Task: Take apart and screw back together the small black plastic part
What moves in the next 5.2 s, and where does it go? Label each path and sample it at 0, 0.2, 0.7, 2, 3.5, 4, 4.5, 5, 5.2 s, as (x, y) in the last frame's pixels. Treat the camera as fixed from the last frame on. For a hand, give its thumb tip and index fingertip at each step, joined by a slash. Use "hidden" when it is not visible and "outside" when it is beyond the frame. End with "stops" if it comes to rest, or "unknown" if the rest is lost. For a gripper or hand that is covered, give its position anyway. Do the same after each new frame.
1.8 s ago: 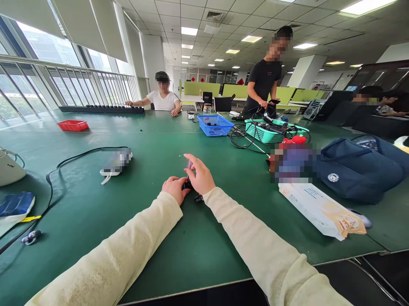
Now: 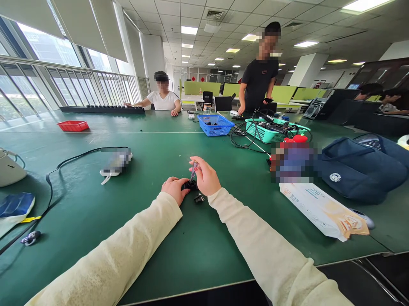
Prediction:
small clear-handled screwdriver: (194, 170) (193, 171) (193, 171) (193, 172) (202, 167) (199, 168) (197, 171) stops
right hand: (197, 167)/(189, 159) (196, 168)/(189, 160) (196, 168)/(189, 160) (193, 171)/(188, 160) (202, 165)/(202, 154) (201, 166)/(200, 154) (190, 172)/(191, 158) stops

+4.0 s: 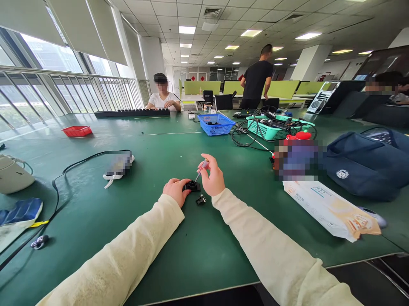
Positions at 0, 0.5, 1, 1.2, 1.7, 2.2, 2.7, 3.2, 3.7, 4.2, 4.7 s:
small clear-handled screwdriver: (201, 169) (198, 172) (197, 172) (197, 172) (197, 173) (197, 172) (210, 166) (202, 171) (200, 174) (202, 173) (210, 171)
black plastic rectangular frame: (189, 186) (189, 186) (188, 186) (187, 187) (188, 186) (189, 185) (181, 179) hidden hidden hidden (123, 210)
black plastic square housing: (194, 186) (194, 186) (194, 186) (194, 187) (194, 185) (195, 183) (192, 185) (192, 185) (183, 186) (137, 186) (135, 188)
left hand: (188, 190)/(190, 181) (189, 190)/(190, 182) (189, 190)/(191, 181) (188, 190)/(191, 181) (187, 189)/(194, 180) (188, 186)/(193, 178) (177, 179)/(180, 170) (191, 190)/(189, 175) (181, 189)/(183, 183) (138, 186)/(137, 179) (210, 216)/(214, 199)
right hand: (202, 167)/(201, 156) (192, 173)/(192, 160) (199, 171)/(190, 160) (199, 170)/(192, 160) (198, 171)/(192, 162) (198, 171)/(192, 162) (212, 164)/(213, 154) (202, 168)/(200, 160) (202, 169)/(201, 160) (203, 169)/(202, 160) (212, 164)/(212, 155)

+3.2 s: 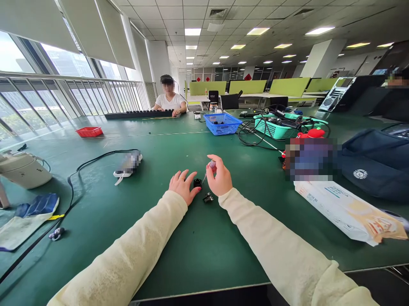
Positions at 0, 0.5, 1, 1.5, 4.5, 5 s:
black plastic square housing: (197, 183) (189, 184) (145, 184) (143, 185) (113, 196) (113, 198)
left hand: (197, 188)/(195, 174) (187, 187)/(189, 181) (145, 183)/(145, 177) (216, 214)/(220, 197) (104, 192)/(110, 187) (108, 193)/(111, 187)
right hand: (209, 166)/(207, 158) (208, 167)/(207, 158) (210, 167)/(208, 158) (218, 162)/(219, 153) (211, 166)/(210, 157) (212, 166)/(209, 157)

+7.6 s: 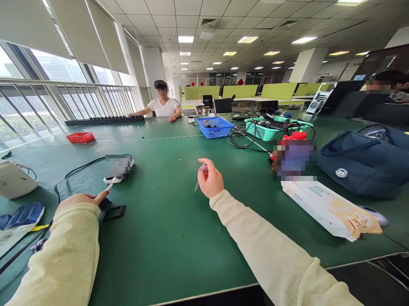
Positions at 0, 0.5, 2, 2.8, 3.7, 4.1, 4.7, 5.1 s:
black plastic rectangular frame: (114, 213) (114, 213) (97, 188) (108, 194) (193, 198) stops
black plastic square housing: (104, 203) (104, 206) (104, 206) (105, 195) (193, 196) stops
right hand: (201, 170)/(198, 162) (200, 171)/(198, 162) (201, 171)/(198, 162) (200, 171)/(198, 162) (203, 163)/(206, 161) (209, 158)/(211, 169) (204, 161)/(206, 181) (202, 161)/(205, 180)

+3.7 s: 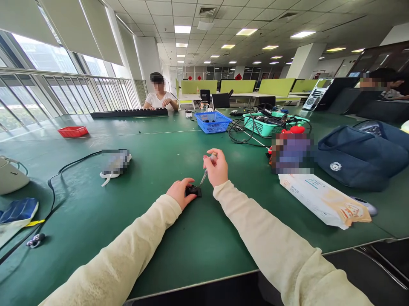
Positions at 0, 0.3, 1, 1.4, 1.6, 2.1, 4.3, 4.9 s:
small clear-handled screwdriver: (208, 168) (207, 172) stops
right hand: (204, 156)/(206, 155) (209, 151)/(211, 162) (205, 154)/(206, 174) (203, 154)/(206, 173) (215, 149)/(213, 168) (211, 149)/(211, 168) (209, 156)/(210, 165) (208, 155)/(211, 155)

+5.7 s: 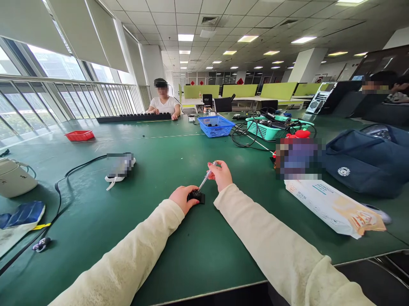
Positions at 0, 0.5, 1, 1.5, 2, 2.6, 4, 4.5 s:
small clear-handled screwdriver: (208, 175) (207, 175) (206, 175) (208, 175) (205, 172) (194, 176) (205, 173) (202, 178)
black plastic rectangular frame: (196, 197) (196, 195) (193, 194) (188, 192) stops
left hand: (196, 200)/(198, 189) (196, 200)/(197, 188) (194, 198)/(196, 188) (190, 196)/(190, 185) (188, 197)/(189, 186) (185, 199)/(189, 187) stops
right hand: (207, 161)/(214, 163) (207, 161)/(214, 164) (208, 160)/(214, 163) (208, 161)/(213, 162) (205, 164)/(207, 161) (191, 176)/(192, 170) (209, 163)/(210, 161) (205, 169)/(202, 166)

